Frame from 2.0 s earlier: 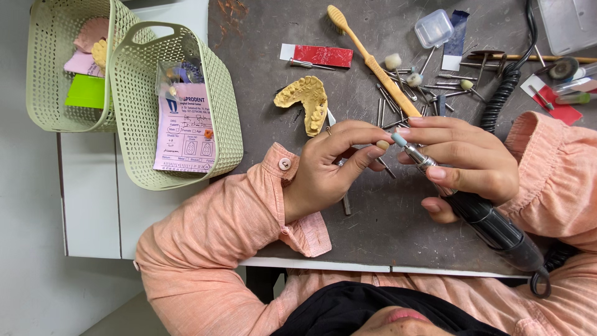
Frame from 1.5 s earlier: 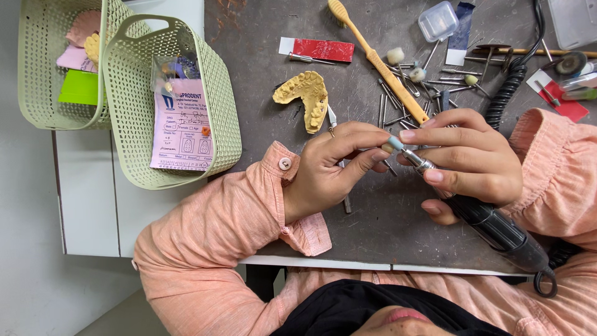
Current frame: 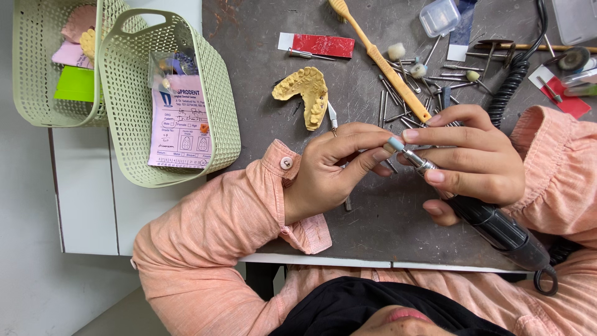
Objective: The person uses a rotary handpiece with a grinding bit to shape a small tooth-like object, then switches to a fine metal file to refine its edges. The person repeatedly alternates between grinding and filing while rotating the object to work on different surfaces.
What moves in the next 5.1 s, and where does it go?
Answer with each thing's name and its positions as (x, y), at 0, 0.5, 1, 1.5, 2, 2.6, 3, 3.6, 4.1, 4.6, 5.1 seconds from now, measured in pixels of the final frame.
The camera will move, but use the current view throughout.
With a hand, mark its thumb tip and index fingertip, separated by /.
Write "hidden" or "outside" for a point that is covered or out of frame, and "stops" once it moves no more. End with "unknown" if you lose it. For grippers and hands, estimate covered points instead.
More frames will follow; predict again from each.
small tooth-like dental piece: (389, 147) (388, 147) (389, 148) (386, 146) (389, 144) (379, 136) (384, 147) (384, 153) (348, 114) (361, 119) (391, 146)
black rotary handpiece: (478, 213) (478, 211) (477, 213) (473, 217) (477, 216) (482, 216) (481, 215) (476, 215) (410, 190) (389, 184) (389, 183)
left hand: (381, 157)/(394, 144) (380, 157)/(393, 141) (381, 156)/(395, 143) (379, 155)/(394, 140) (381, 153)/(397, 141) (374, 143)/(389, 135) (374, 147)/(390, 155) (373, 150)/(384, 166) (345, 120)/(353, 114) (354, 124)/(366, 122) (381, 151)/(393, 146)
right hand: (422, 198)/(430, 170) (423, 195)/(430, 167) (421, 197)/(430, 171) (419, 200)/(431, 175) (425, 206)/(436, 177) (429, 207)/(438, 176) (429, 208)/(435, 177) (426, 207)/(434, 175) (393, 157)/(372, 149) (395, 151)/(362, 141) (402, 139)/(411, 130)

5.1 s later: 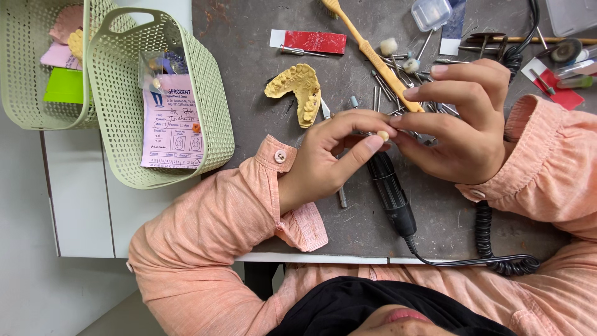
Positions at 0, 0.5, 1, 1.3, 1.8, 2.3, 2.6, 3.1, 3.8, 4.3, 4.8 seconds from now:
left hand: (374, 142)/(385, 137) (370, 136)/(384, 127) (375, 142)/(389, 130) (375, 144)/(385, 136) (376, 147)/(384, 142) (377, 149)/(382, 144) (377, 149)/(381, 146) (377, 149)/(383, 145) (381, 151)/(383, 146) stops
right hand: (394, 130)/(401, 119) (406, 134)/(411, 126) (401, 138)/(409, 127) (396, 141)/(407, 129) (396, 143)/(405, 131) (394, 147)/(402, 135) (396, 149)/(404, 136) (394, 150)/(404, 137) (394, 151)/(402, 137) (395, 151)/(399, 140) (394, 152)/(400, 143)

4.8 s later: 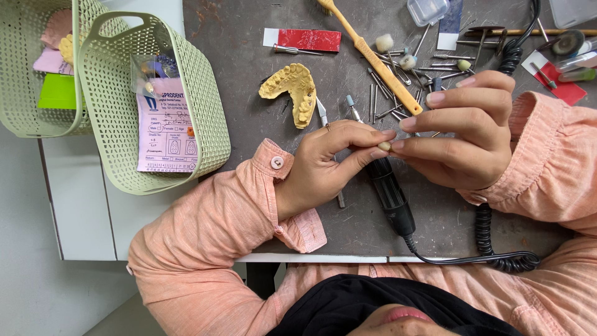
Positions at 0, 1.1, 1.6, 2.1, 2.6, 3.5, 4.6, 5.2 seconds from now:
small tooth-like dental piece: (384, 147) (388, 151) (394, 156) (343, 99) (344, 103) (357, 125) (364, 123) (367, 130)
black rotary handpiece: (381, 173) (381, 173) (381, 173) (381, 173) (401, 188) (400, 172) stops
silver metal craft knife: (340, 199) (340, 199) (340, 199) (340, 199) (340, 199) (375, 190) (445, 185) (442, 179)
left hand: (378, 155)/(384, 139) (380, 159)/(391, 137) (383, 169)/(400, 146) (342, 114)/(356, 94) (340, 117)/(353, 97) (351, 137)/(361, 111) (363, 137)/(369, 112) (363, 138)/(371, 120)
right hand: (393, 151)/(399, 142) (385, 155)/(408, 133) (389, 162)/(410, 138) (389, 141)/(386, 118) (379, 167)/(396, 154) (382, 177)/(358, 169) (426, 184)/(435, 174) (426, 179)/(444, 175)

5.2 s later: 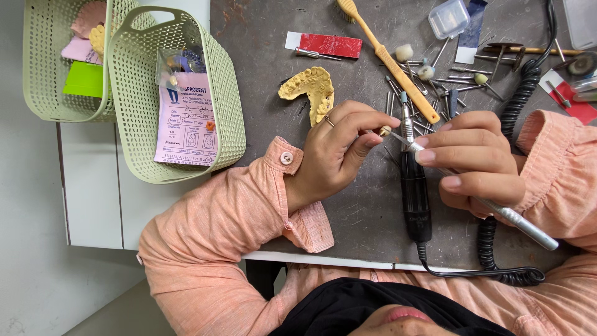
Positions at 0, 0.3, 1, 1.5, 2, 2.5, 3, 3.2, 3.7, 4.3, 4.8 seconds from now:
silver metal craft knife: (459, 177) (455, 176) (445, 129) (442, 129) (440, 179) (440, 178) (440, 178) (440, 179) stops
right hand: (439, 183)/(458, 179) (436, 185)/(457, 179) (423, 131)/(404, 132) (419, 138)/(405, 137) (417, 173)/(410, 178) (415, 173)/(410, 177) (418, 173)/(410, 177) (414, 174)/(410, 180) (414, 173)/(410, 179) (423, 179)/(424, 176) (425, 183)/(423, 180)

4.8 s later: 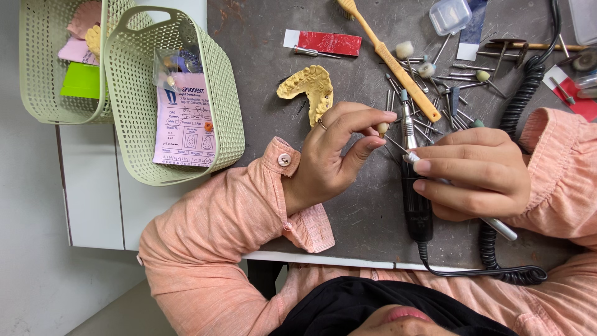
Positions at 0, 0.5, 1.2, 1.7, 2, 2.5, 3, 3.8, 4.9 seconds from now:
left hand: (380, 144)/(386, 117) (382, 143)/(388, 117) (380, 144)/(387, 116) (380, 143)/(387, 118) (382, 143)/(388, 117) (382, 144)/(389, 117) (382, 143)/(388, 117) (379, 143)/(387, 116) (371, 137)/(389, 129)

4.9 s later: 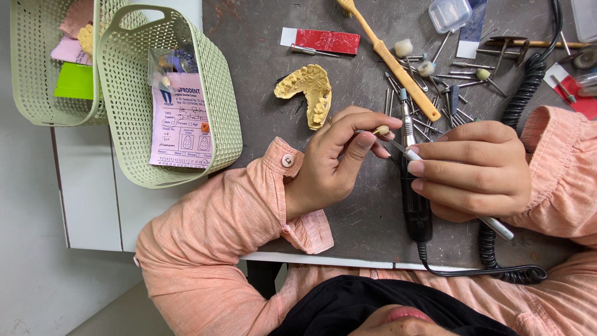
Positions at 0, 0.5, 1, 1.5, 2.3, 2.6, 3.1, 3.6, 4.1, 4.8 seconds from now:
small tooth-like dental piece: (382, 131) (382, 132) (382, 134) (379, 133) (379, 133) (382, 135) (366, 122) (363, 114) (368, 119) (369, 116)
black rotary handpiece: (409, 179) (409, 179) (409, 179) (409, 179) (409, 179) (409, 179) (409, 179) (409, 179) (416, 185) (456, 209)
silver metal craft knife: (444, 180) (443, 180) (444, 181) (443, 181) (445, 180) (444, 180) (452, 177) (412, 162) (324, 211) (324, 211)
left hand: (370, 137)/(388, 128) (370, 137)/(391, 130) (370, 139)/(390, 134) (368, 135)/(390, 134) (370, 138)/(387, 135) (373, 139)/(389, 136) (357, 124)/(376, 124) (355, 118)/(371, 113) stops
right hand: (421, 179)/(421, 180) (421, 180)/(424, 181) (422, 178)/(422, 180) (422, 179)/(420, 180) (425, 179)/(422, 179) (423, 178)/(422, 179) (426, 179)/(441, 173) (404, 148)/(385, 133) (421, 151)/(395, 136) (419, 146)/(435, 149)

